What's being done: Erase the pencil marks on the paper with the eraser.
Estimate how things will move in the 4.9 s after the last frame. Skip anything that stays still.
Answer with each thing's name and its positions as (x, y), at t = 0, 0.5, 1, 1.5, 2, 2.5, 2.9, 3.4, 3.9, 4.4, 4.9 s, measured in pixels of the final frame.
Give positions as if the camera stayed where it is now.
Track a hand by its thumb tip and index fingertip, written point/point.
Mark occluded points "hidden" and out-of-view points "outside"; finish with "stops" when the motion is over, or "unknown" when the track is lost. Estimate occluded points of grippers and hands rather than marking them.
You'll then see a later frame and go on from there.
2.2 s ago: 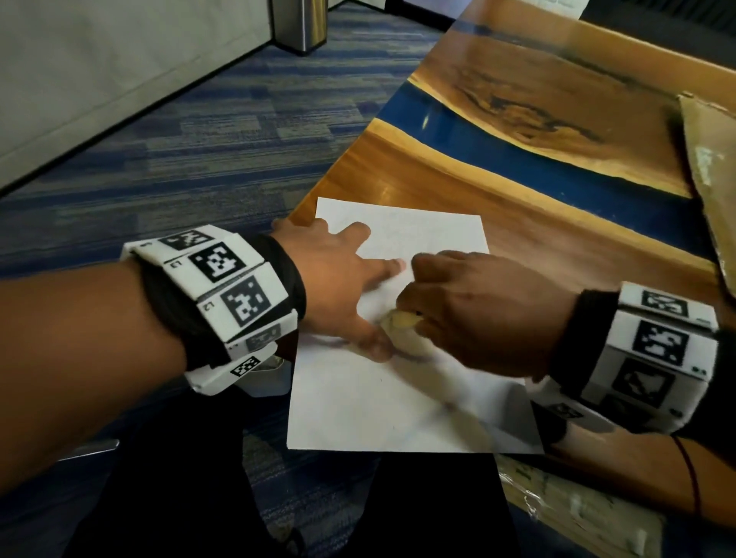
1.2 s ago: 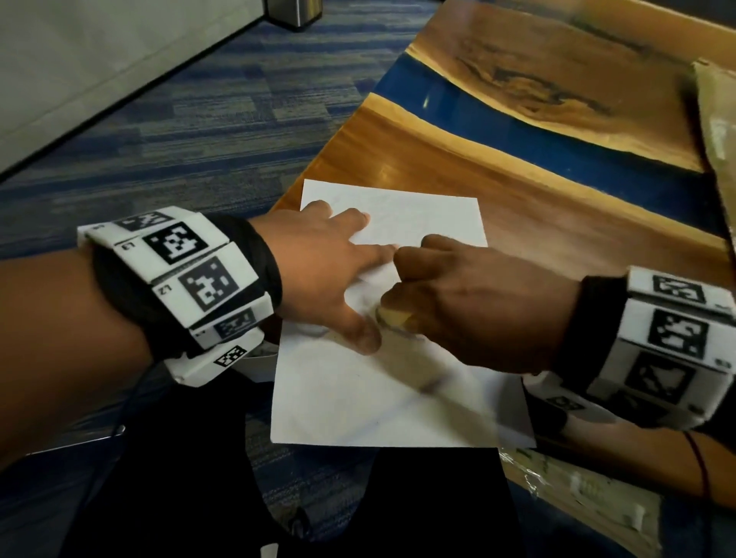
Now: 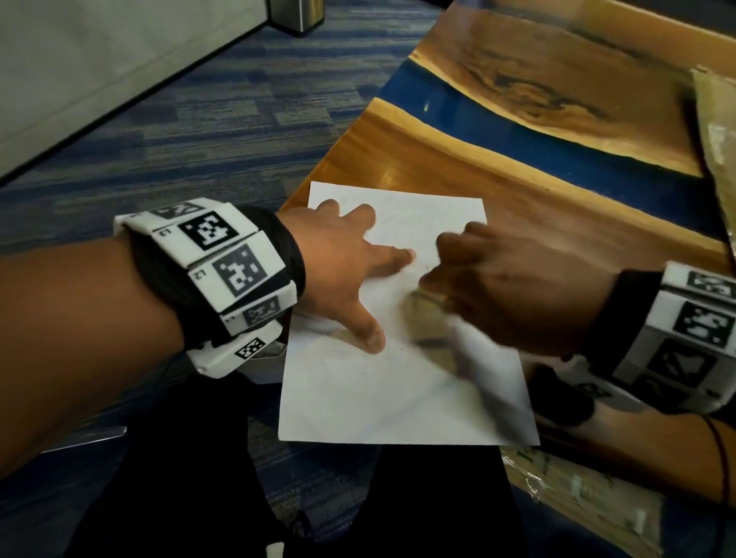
white sheet of paper: (403, 303) (402, 303) (383, 299) (382, 302) (382, 301) (382, 301) (381, 301) (375, 304) stops
white eraser in a sleeve: (432, 297) (457, 278) (414, 324) (441, 264) (422, 309) (441, 297) (432, 330) (454, 300) (446, 301) (437, 331) (470, 287)
left hand: (388, 345)/(414, 249) (386, 345)/(417, 250) (396, 354)/(412, 251) (400, 353)/(419, 250) (402, 354)/(426, 252) (402, 353)/(428, 253) (403, 354)/(431, 252) (415, 359)/(420, 263) (415, 356)/(435, 258) (415, 358)/(439, 258) (412, 357)/(441, 258)
right hand: (442, 309)/(427, 298) (459, 284)/(442, 273) (423, 334)/(410, 324) (449, 264)/(439, 259) (437, 308)/(419, 304) (450, 303)/(432, 296) (447, 334)/(432, 328) (459, 309)/(443, 297) (452, 301)/(434, 294) (454, 341)/(435, 333) (481, 290)/(458, 283)

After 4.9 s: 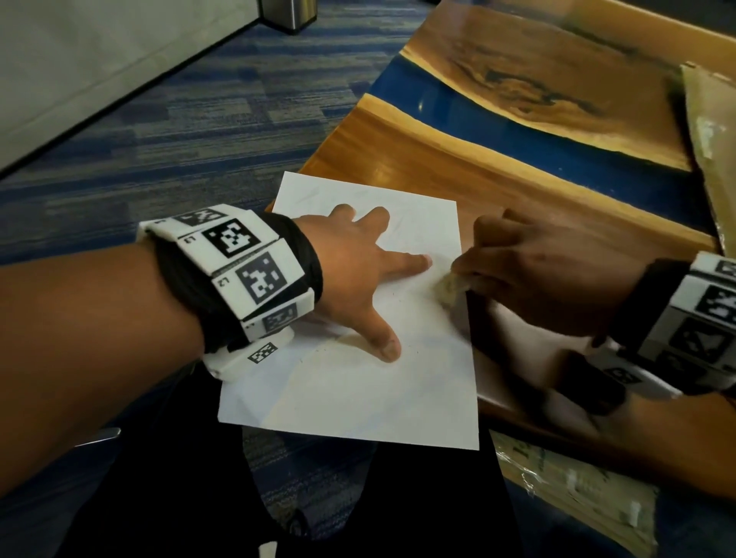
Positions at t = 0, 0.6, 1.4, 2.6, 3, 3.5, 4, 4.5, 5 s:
white sheet of paper: (362, 300) (356, 299) (355, 306) (393, 338) (392, 339) (393, 338) (398, 332) (415, 331) (422, 325)
white eraser in a sleeve: (460, 282) (470, 278) (474, 256) (409, 283) (418, 278) (415, 291) (451, 262) (407, 293) (428, 247)
left hand: (402, 352)/(432, 253) (417, 354)/(422, 265) (427, 352)/(425, 249) (381, 328)/(409, 232) (379, 327)/(411, 230) (380, 329)/(416, 233) (387, 319)/(414, 226) (365, 332)/(393, 221) (372, 328)/(398, 222)
right hand: (470, 284)/(448, 278) (475, 278)/(452, 265) (475, 259)/(455, 246) (416, 287)/(400, 276) (428, 278)/(407, 268) (429, 292)/(404, 276) (457, 269)/(434, 249) (415, 302)/(397, 288) (429, 250)/(412, 240)

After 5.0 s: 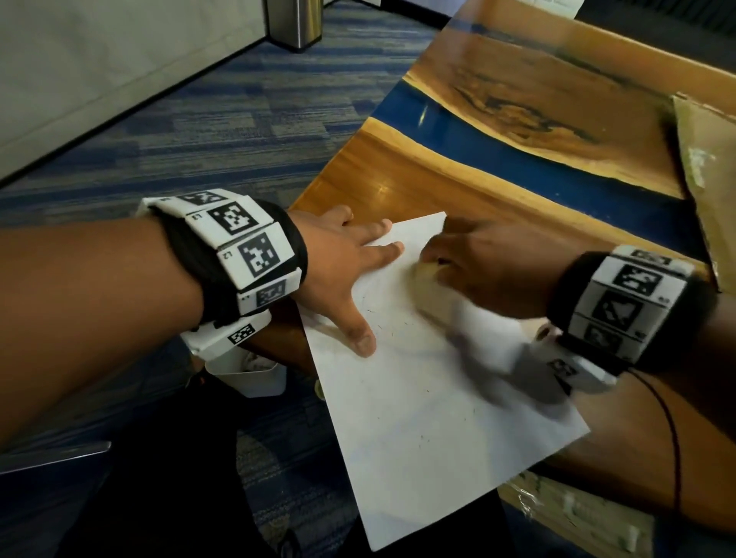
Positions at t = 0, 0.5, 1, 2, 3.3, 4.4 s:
white sheet of paper: (422, 349) (423, 352) (442, 335) (463, 323) (467, 327) (469, 327)
white eraser in a sleeve: (429, 270) (401, 305) (451, 265) (447, 279) (415, 259) (398, 309)
left hand: (373, 351)/(400, 245) (374, 353)/(400, 247) (349, 356)/(374, 243) (393, 357)/(371, 240) (394, 356)/(389, 243) (395, 359)/(400, 250)
right hand: (430, 274)/(414, 263) (411, 315)/(394, 304) (454, 265)/(439, 256) (448, 274)/(443, 273) (418, 261)/(407, 247) (413, 313)/(397, 304)

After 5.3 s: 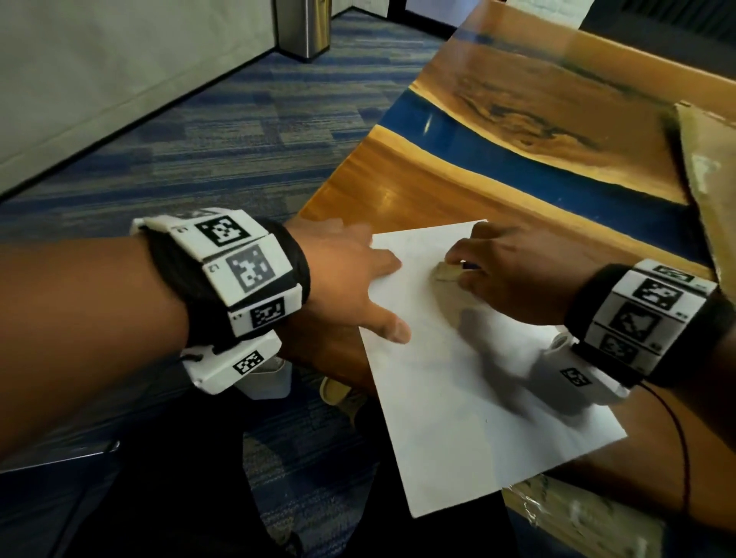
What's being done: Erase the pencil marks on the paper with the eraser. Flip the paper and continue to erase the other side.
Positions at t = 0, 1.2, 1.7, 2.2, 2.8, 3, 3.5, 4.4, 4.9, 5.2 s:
white sheet of paper: (462, 339) (462, 361) (441, 370) (421, 382) (413, 381) (410, 376) (410, 359) (427, 171) (452, 154) (453, 161)
white eraser in a sleeve: (454, 270) (452, 273) (458, 274) (448, 273) (458, 277) (447, 304) (524, 251) (576, 252) stops
left hand: (412, 334)/(400, 258) (394, 354)/(416, 263) (405, 349)/(425, 268) (402, 357)/(418, 269) (395, 355)/(430, 264) (394, 356)/(435, 265) (387, 338)/(420, 253) (349, 70)/(361, 42) (371, 78)/(375, 3) outside
right hand: (458, 276)/(446, 261) (456, 279)/(440, 263) (461, 282)/(447, 266) (451, 278)/(437, 266) (462, 282)/(441, 267) (453, 306)/(427, 292) (526, 255)/(516, 250) (516, 160)/(508, 148) (560, 162)/(543, 160) (558, 169)/(541, 172)

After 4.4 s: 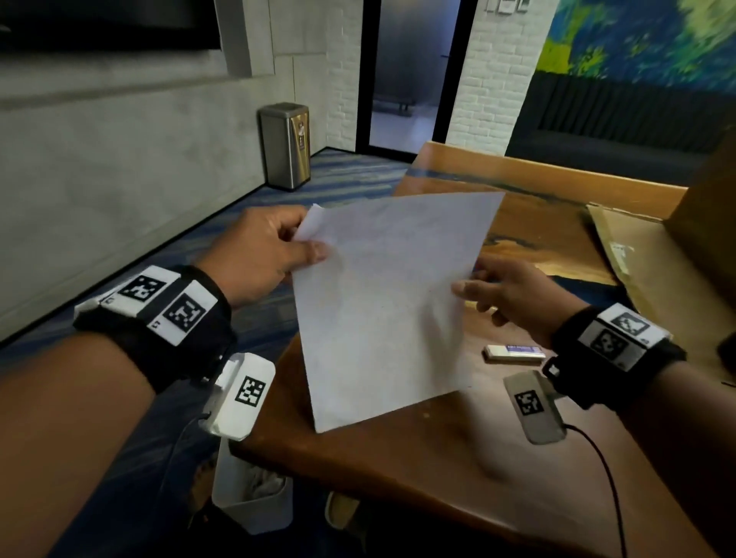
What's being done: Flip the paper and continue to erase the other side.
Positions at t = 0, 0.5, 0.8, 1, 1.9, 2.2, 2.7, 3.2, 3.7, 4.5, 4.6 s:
white sheet of paper: (391, 303) (405, 293) (411, 291) (409, 308) (409, 412) (424, 430) (466, 417) (466, 420) (462, 420) stops
white eraser in a sleeve: (514, 353) (514, 353) (514, 353) (514, 353) (514, 353) (514, 353) (496, 342) (398, 381) (382, 378) (387, 381) (364, 422)
left hand: (327, 249)/(334, 231) (342, 256)/(340, 215) (327, 222)/(305, 188) (430, 308)/(433, 260) (412, 419)/(420, 372) (365, 398)/(369, 349) (367, 405)/(383, 371) (357, 434)/(382, 357) stops
right hand: (455, 286)/(449, 277) (484, 288)/(472, 288) (486, 290)/(475, 293) (473, 306)/(461, 306) (458, 435)/(443, 394) (486, 397)/(466, 364) (501, 346)/(503, 341) (406, 376)/(400, 371) (392, 375)/(372, 363) (405, 375)/(376, 363) (391, 426)/(355, 409)

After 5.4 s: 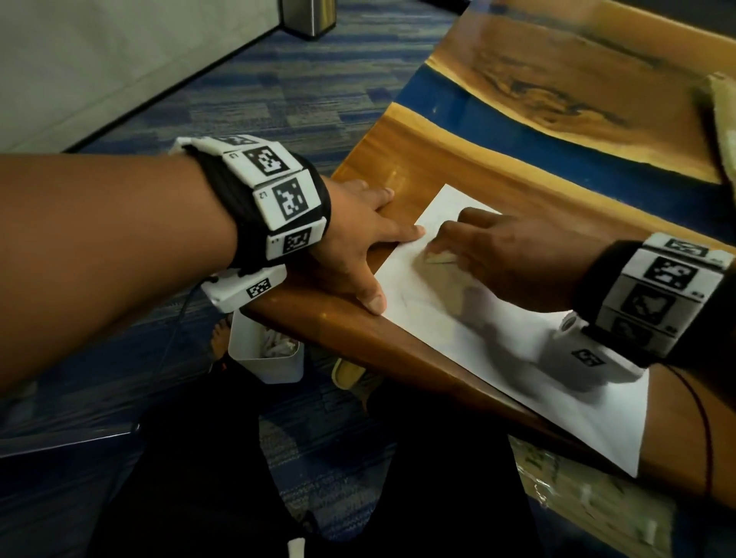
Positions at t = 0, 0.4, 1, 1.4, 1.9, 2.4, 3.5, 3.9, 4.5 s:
white sheet of paper: (508, 309) (507, 312) (509, 318) (508, 318) (509, 318) (509, 320) (508, 321) (520, 316) (498, 330)
white eraser in a sleeve: (440, 257) (405, 310) (416, 319) (431, 273) (429, 310) (427, 318) (488, 289) (502, 263) (516, 271)
left hand: (384, 310)/(421, 224) (390, 314)/(422, 226) (388, 314)/(423, 227) (388, 313)/(421, 231) (389, 314)/(425, 227) (387, 315)/(423, 225) (384, 313)/(422, 225) (452, 292)/(426, 232) (419, 338)/(439, 240)
right hand: (459, 257)/(429, 245) (421, 310)/(391, 298) (433, 318)/(405, 316) (436, 273)/(406, 261) (435, 296)/(407, 290) (440, 308)/(409, 298) (470, 271)/(445, 266) (482, 257)/(460, 249) (476, 272)/(454, 260)

